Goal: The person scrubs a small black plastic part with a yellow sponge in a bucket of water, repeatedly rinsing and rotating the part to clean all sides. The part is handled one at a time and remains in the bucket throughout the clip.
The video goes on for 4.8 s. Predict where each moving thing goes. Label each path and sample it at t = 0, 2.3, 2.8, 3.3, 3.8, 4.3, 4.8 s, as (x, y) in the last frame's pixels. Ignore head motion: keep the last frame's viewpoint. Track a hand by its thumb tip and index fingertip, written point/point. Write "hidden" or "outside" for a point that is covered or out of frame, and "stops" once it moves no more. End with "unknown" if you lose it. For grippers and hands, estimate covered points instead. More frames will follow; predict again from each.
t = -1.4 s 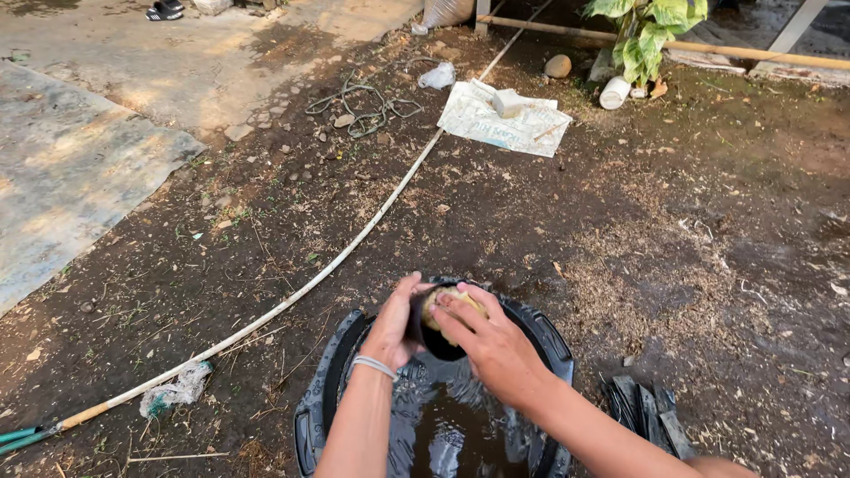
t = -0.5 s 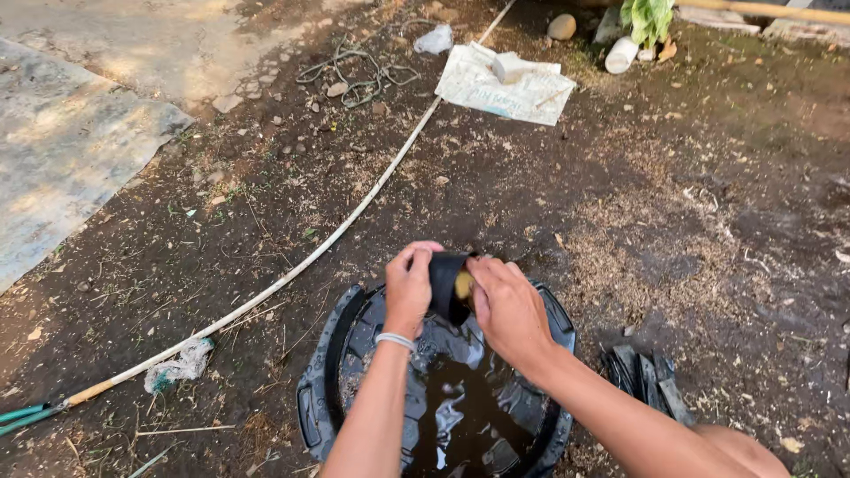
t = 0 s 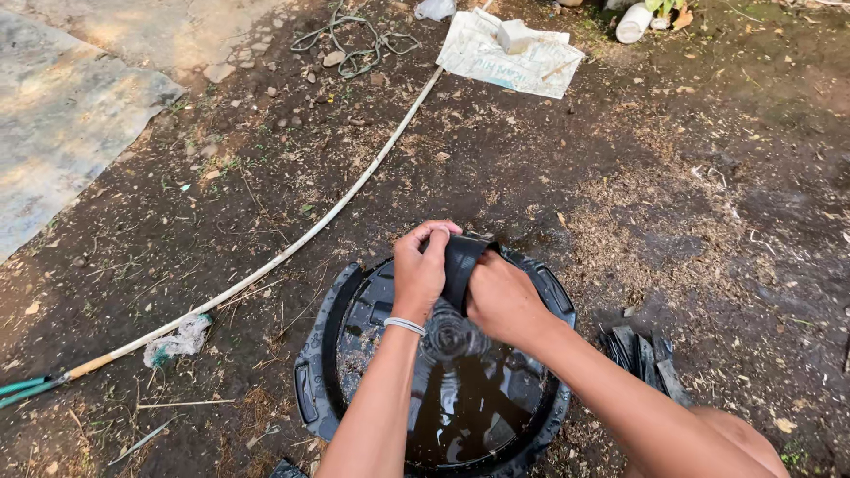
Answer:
small black plastic pot: (462, 270) hidden hidden (380, 292) (380, 256) (385, 257) (394, 254)

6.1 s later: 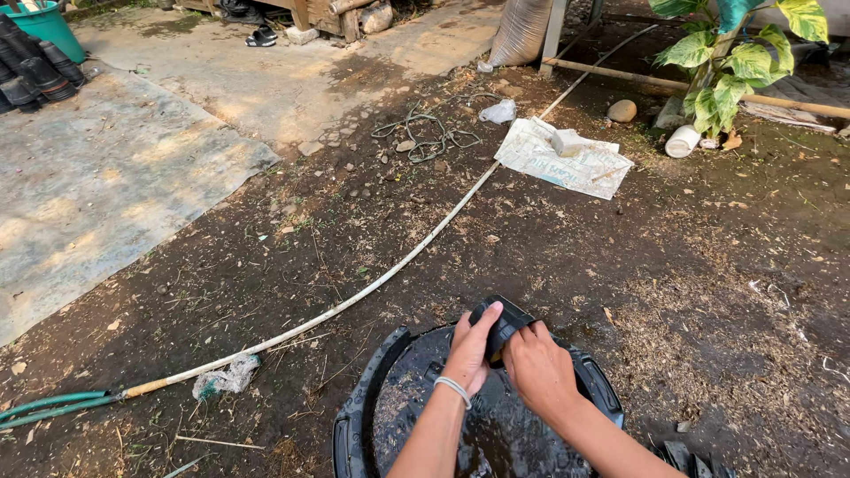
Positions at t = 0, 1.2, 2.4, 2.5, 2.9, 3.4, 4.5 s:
small black plastic pot: (502, 323) (468, 310) (482, 323) (479, 320) (485, 312) (511, 324) (477, 314)
yellow sponge: (497, 356) (519, 311) (517, 355) (531, 342) (522, 329) (516, 346) (544, 321)
left hand: (498, 306)/(498, 310) (432, 281)/(476, 282) (451, 289)/(480, 299) (450, 287)/(480, 298) (456, 286)/(491, 293) (490, 299)/(498, 311) (440, 286)/(476, 285)
right hand: (508, 352)/(514, 345) (536, 313)/(520, 296) (536, 368)/(520, 333) (545, 359)/(531, 321) (538, 337)/(521, 318) (515, 358)/(529, 342) (563, 330)/(542, 294)

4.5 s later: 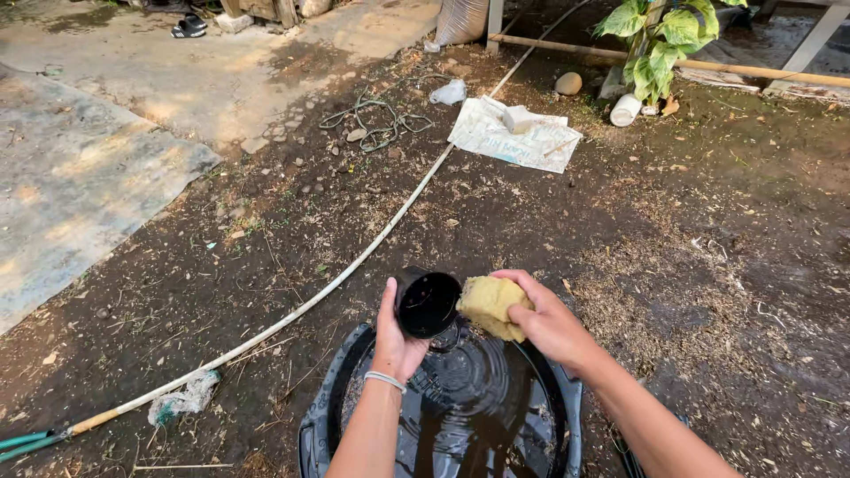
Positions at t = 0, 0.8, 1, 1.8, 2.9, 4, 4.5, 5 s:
small black plastic pot: (429, 305) (466, 306) (461, 305) (475, 308) (468, 352) (460, 323) (414, 310) (421, 314)
yellow sponge: (493, 305) (484, 302) (490, 302) (490, 304) (440, 370) (462, 344) (493, 283) (440, 356)
left hand: (389, 280)/(426, 276) (441, 291)/(466, 308) (439, 292)/(458, 276) (439, 300)/(461, 292) (451, 302)/(478, 314) (428, 291)/(452, 296) (368, 288)/(403, 282) (382, 288)/(404, 282)
right hand: (511, 312)/(489, 279) (474, 311)/(465, 302) (487, 307)/(475, 294) (487, 320)/(487, 312) (472, 381)/(441, 356) (462, 341)/(449, 336) (505, 295)/(502, 259) (467, 367)/(441, 333)

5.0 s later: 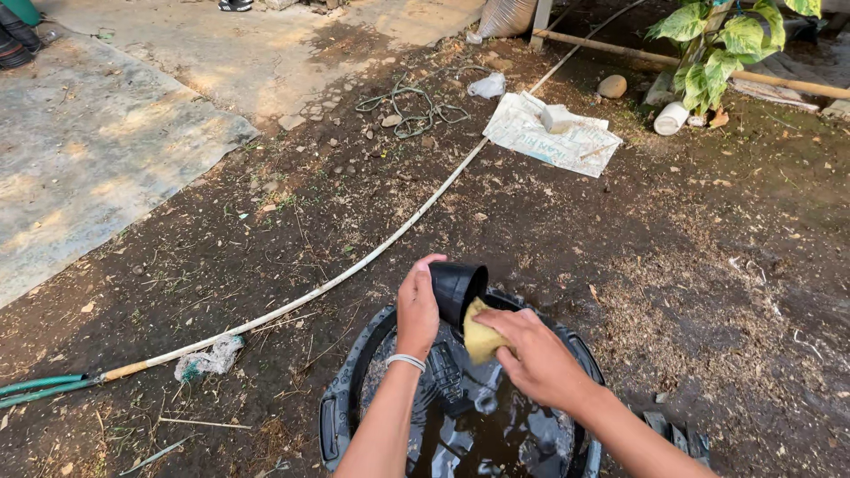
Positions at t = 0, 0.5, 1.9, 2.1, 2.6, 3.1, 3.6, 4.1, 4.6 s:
small black plastic pot: (457, 292) (480, 339) (483, 417) (475, 393) (453, 350) (458, 329) (473, 325) stops
yellow sponge: (483, 332) (491, 435) outside stops
left hand: (422, 263)/(443, 259) (479, 326)/(446, 315) (488, 402)/(448, 383) (479, 375)/(438, 349) (432, 314)/(442, 324) (430, 294)/(446, 309) (449, 296)/(459, 299) (455, 296)/(463, 297) (457, 293)/(466, 299)
right hand: (501, 348)/(478, 312) (482, 425)/(493, 420) (517, 410)/(517, 413) (512, 392)/(521, 386) (522, 317)/(512, 318) (487, 353)/(488, 338) (482, 371)/(469, 351) (479, 374)/(475, 339) (477, 372)/(478, 336)

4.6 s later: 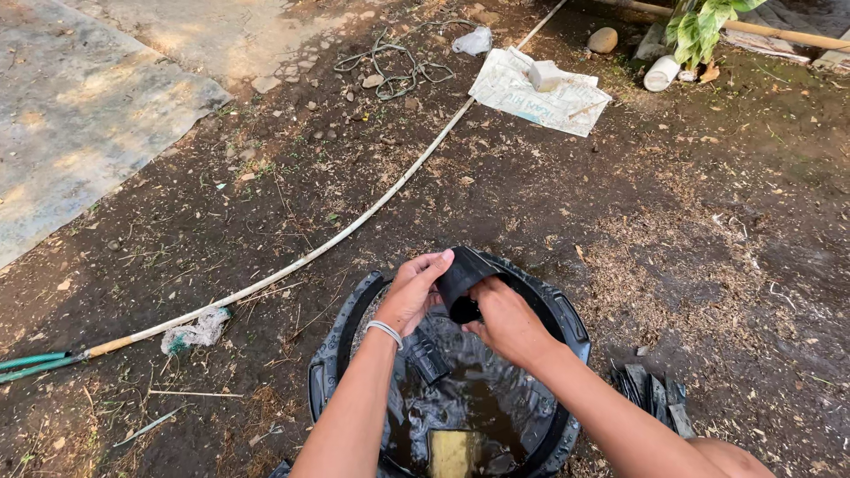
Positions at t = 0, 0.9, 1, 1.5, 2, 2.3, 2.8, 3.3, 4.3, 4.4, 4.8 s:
small black plastic pot: (466, 283) (469, 280) (468, 283) (466, 275) (441, 270) (446, 282) (399, 291) outside hidden hidden hidden
yellow sponge: (450, 453) (450, 453) (450, 453) (450, 453) (450, 453) (450, 453) (450, 453) (453, 420) (509, 370) (517, 363) (540, 352)
small black plastic pot: (482, 304) (482, 304) (482, 304) (482, 304) (482, 304) (482, 304) (482, 304) (482, 304) (482, 304) (482, 304) (495, 330)
left hand: (446, 254)/(456, 261) (447, 253)/(457, 263) (449, 254)/(459, 264) (444, 250)/(454, 256) (453, 278)/(427, 234) (458, 294)/(432, 240) (417, 297)/(372, 262) outside (448, 338)/(449, 327) (488, 335)/(489, 324) (484, 345)/(484, 341)
right hand: (468, 330)/(468, 296) (477, 329)/(474, 294) (476, 331)/(475, 287) (476, 321)/(470, 279) (503, 323)/(499, 300) (509, 285)/(516, 261) (479, 306)/(478, 297) (456, 418)/(457, 379) (505, 386)/(511, 376) (511, 379)/(516, 366) (517, 361)/(535, 361)

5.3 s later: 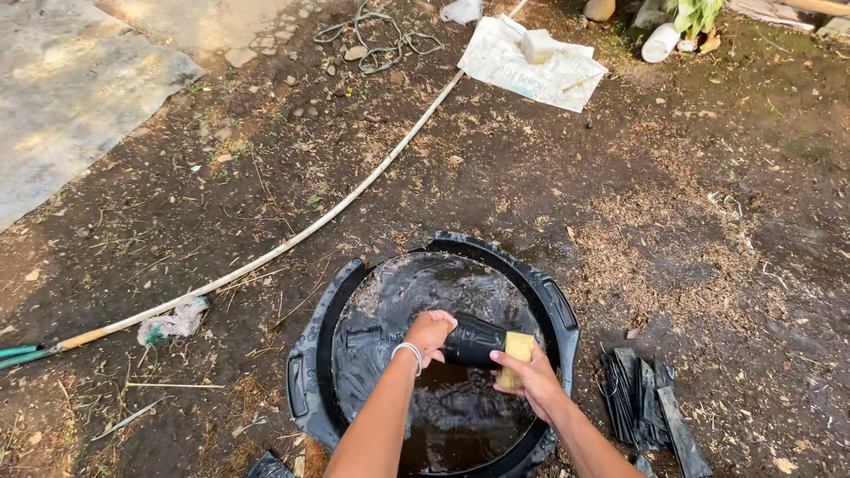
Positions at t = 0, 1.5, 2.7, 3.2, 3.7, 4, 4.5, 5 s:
yellow sponge: (514, 360) (510, 375) (460, 337) (430, 337) (443, 271) (452, 229) (444, 262) (453, 273)
small black plastic pot: (473, 341) (430, 379) (426, 326) (419, 325) (429, 278) (422, 248) (443, 274) (441, 273)
left hand: (453, 324)/(458, 326) (409, 366)/(423, 362) (441, 361)/(412, 294) (432, 358)/(414, 294) (444, 302)/(426, 251) (441, 282)/(414, 228) (459, 306)/(451, 245) (454, 304)/(445, 247)
right hand: (494, 356)/(507, 343) (493, 383)/(500, 348) (473, 294)/(494, 287) (452, 321)/(467, 276) (454, 292)/(456, 245) (469, 259)/(456, 231) (468, 285)/(447, 260) (472, 298)/(450, 269)

